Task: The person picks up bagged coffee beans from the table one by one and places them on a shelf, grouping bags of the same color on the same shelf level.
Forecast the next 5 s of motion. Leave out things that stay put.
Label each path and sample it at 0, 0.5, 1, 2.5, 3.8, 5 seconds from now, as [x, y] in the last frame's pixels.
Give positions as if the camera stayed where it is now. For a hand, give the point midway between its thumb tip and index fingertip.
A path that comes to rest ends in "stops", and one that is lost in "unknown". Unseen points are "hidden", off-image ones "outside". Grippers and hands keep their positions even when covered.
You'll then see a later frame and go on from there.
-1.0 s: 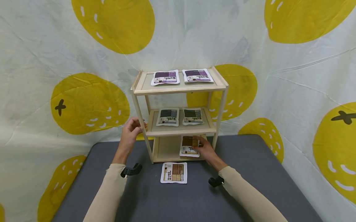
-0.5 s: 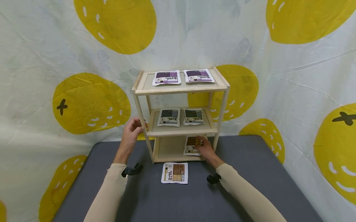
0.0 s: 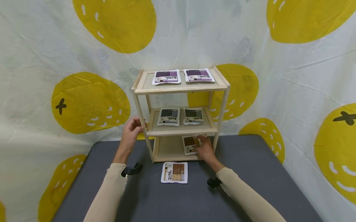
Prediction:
brown and white coffee bag: [175, 173] [175, 173] [175, 173] [176, 175] [178, 170] [175, 153]
right hand: [200, 142] [195, 153] [186, 164] [181, 171] [183, 165] [182, 148]

